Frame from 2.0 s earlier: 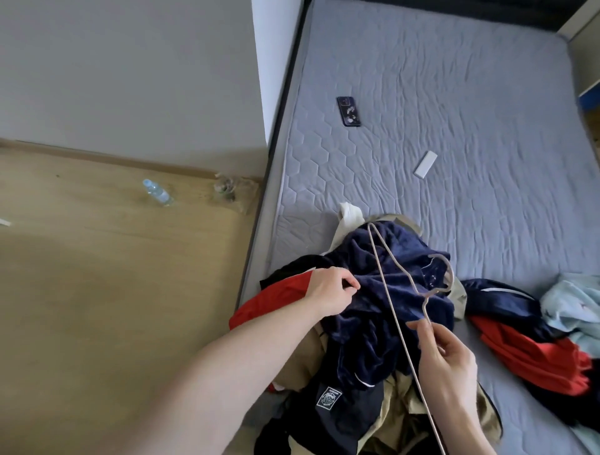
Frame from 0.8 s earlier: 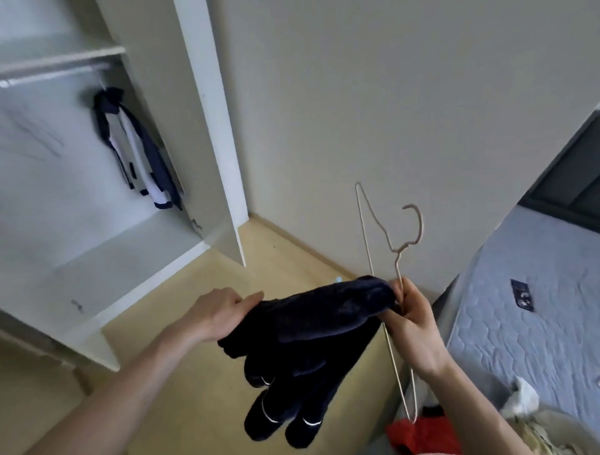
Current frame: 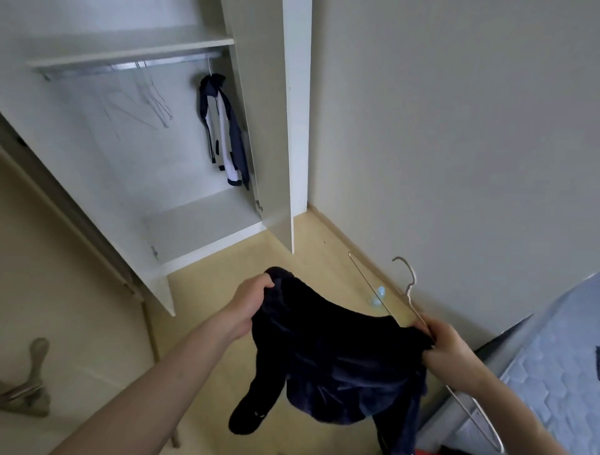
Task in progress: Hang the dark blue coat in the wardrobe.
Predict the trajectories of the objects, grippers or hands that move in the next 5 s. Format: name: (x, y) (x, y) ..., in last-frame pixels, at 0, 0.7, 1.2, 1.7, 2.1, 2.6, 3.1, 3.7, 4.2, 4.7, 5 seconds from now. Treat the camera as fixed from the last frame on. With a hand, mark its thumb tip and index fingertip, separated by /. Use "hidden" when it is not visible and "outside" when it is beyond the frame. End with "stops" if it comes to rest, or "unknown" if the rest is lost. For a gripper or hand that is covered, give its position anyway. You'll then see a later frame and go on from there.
dark blue velvet coat: (336, 361) (227, 305) (212, 265) (218, 254) (203, 235) (193, 226) (201, 217) (208, 208) (204, 201) (218, 174) (225, 146)
pink wire hanger: (403, 312) (333, 270) (261, 248) (286, 215) (265, 162) (244, 120) (223, 116) (217, 124) (203, 123) (209, 111) (222, 91)
left hand: (272, 288)/(277, 292) (224, 221)/(230, 225) (231, 165)/(240, 168) (242, 179)/(243, 183) (217, 133)/(213, 153) (185, 93)/(170, 117) (172, 135)/(154, 150) (175, 115)/(176, 135) (156, 106)/(156, 125) (193, 98)/(199, 115) (195, 96)/(205, 95)
right hand: (432, 358)/(423, 344) (361, 256)/(378, 290) (280, 232)/(299, 259) (293, 200)/(313, 230) (285, 225)/(282, 215) (259, 230)/(267, 244) (351, 146)/(355, 155) (253, 188)/(230, 181) (274, 136)/(275, 144) (248, 128)/(253, 141) (252, 113)/(255, 124)

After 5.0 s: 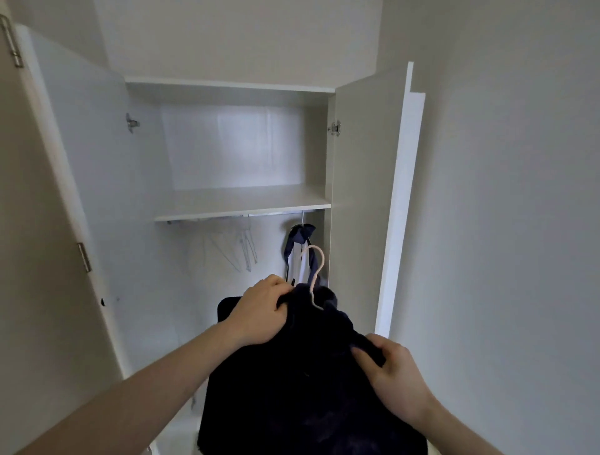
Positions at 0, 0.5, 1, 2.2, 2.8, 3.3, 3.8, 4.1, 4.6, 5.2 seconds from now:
dark blue velvet coat: (305, 385) (316, 312) (288, 291) (294, 267) (289, 270) (292, 274) (288, 268) (282, 266) stops
pink wire hanger: (316, 302) (310, 245) (285, 230) hidden hidden hidden hidden hidden hidden hidden
white wire hanger: (252, 244) (252, 244) (252, 244) (252, 244) (252, 244) (252, 244) (252, 244) (252, 244) (254, 243) (265, 240)
left hand: (282, 301)/(294, 297) (243, 259)/(250, 248) (225, 213)/(229, 204) (243, 203)/(238, 204) stops
right hand: (354, 346)/(354, 358) (333, 286)/(329, 289) (298, 261)/(296, 264) (293, 231)/(293, 233) (290, 227)/(291, 227) (293, 240)/(296, 239) (279, 249)/(281, 246) (256, 246)/(259, 249) (260, 251)/(259, 250) (268, 248)/(267, 246)

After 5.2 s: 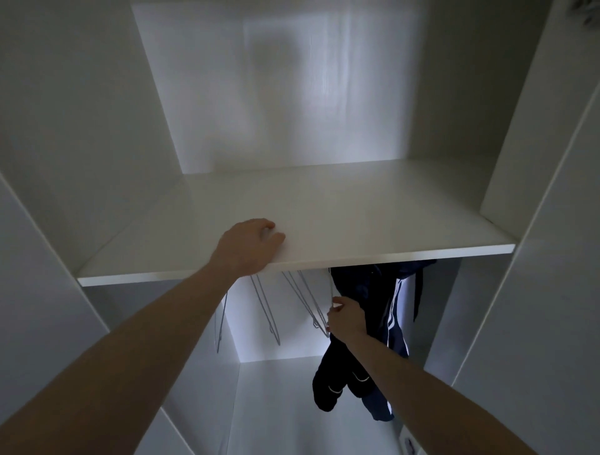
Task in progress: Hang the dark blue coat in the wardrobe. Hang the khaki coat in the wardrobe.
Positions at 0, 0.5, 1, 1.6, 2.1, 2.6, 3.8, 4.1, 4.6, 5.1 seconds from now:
white wire hanger: (332, 296) (357, 319) outside hidden hidden hidden hidden hidden hidden hidden
left hand: (281, 232)/(272, 225) (275, 233)/(276, 232) (331, 376)/(346, 351) outside unknown
right hand: (337, 312)/(335, 302) (378, 373)/(370, 357) outside unknown

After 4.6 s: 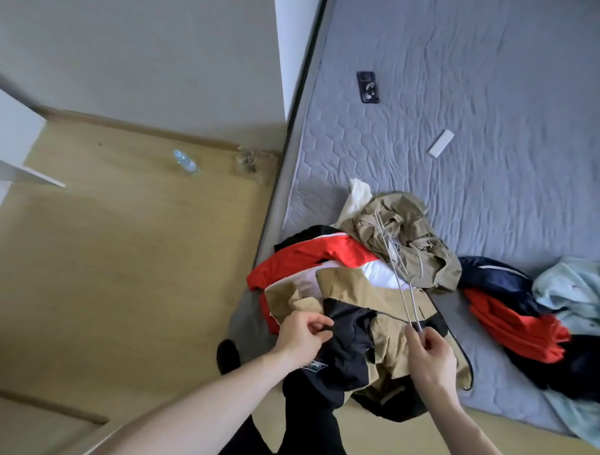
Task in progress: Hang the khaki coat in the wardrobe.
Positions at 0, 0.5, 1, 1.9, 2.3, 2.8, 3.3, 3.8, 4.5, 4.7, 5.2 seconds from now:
white wire hanger: (398, 267) (262, 257) outside hidden hidden hidden hidden hidden hidden hidden hidden
khaki and black coat: (361, 338) (255, 395) (99, 373) outside outside hidden hidden outside outside outside outside
left hand: (332, 335)/(333, 328) (161, 415)/(143, 416) outside outside unknown
right hand: (408, 329)/(425, 352) (243, 310)/(289, 279) outside/(13, 248) unknown

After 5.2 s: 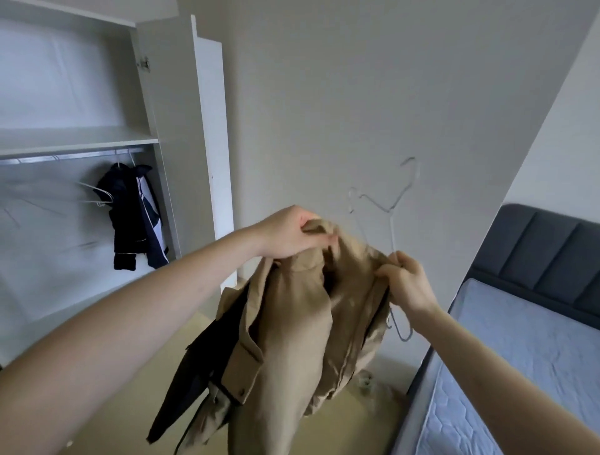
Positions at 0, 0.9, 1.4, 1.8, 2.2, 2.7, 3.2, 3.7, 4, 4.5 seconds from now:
white wire hanger: (384, 239) (345, 284) (361, 244) (384, 235) (425, 253) (391, 251) (337, 271) (302, 264) (327, 270) (336, 275)
khaki and black coat: (286, 338) (298, 370) (297, 330) (323, 349) (329, 352) (260, 341) (213, 325) (243, 315) (261, 328) (261, 324)
left hand: (337, 238)/(305, 241) (277, 249)/(290, 250) (322, 236)/(339, 239) (284, 346)/(277, 333) (255, 273)/(252, 279) (290, 204)/(281, 217) (255, 191)/(248, 206) (293, 156)/(278, 176) (320, 192)/(287, 207) (282, 225)/(296, 206)
right hand: (379, 275)/(395, 273) (357, 295)/(342, 317) (338, 272)/(375, 270) (347, 254)/(374, 261) (400, 271)/(424, 279) (417, 263)/(403, 284) (378, 272)/(367, 288) (327, 264)/(338, 293) (342, 261)/(357, 296) (349, 273)/(372, 311)

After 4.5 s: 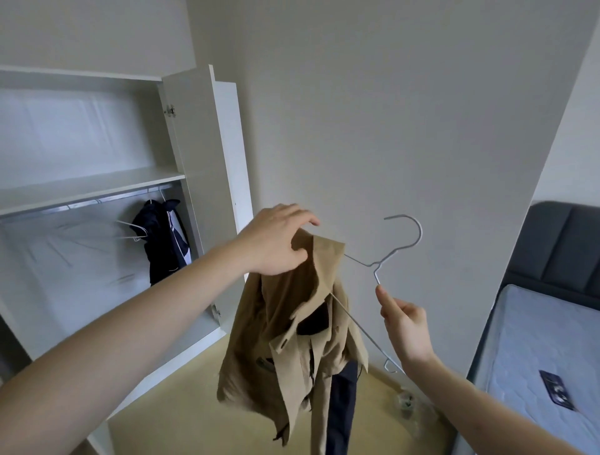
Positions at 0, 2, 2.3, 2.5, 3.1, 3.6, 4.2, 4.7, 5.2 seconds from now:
white wire hanger: (364, 291) hidden (304, 340) (306, 349) (277, 334) (300, 259) (283, 202) (279, 187) (315, 180)
khaki and black coat: (295, 342) hidden (242, 364) (241, 371) (254, 361) (293, 303) (304, 293) (297, 275) (322, 282)

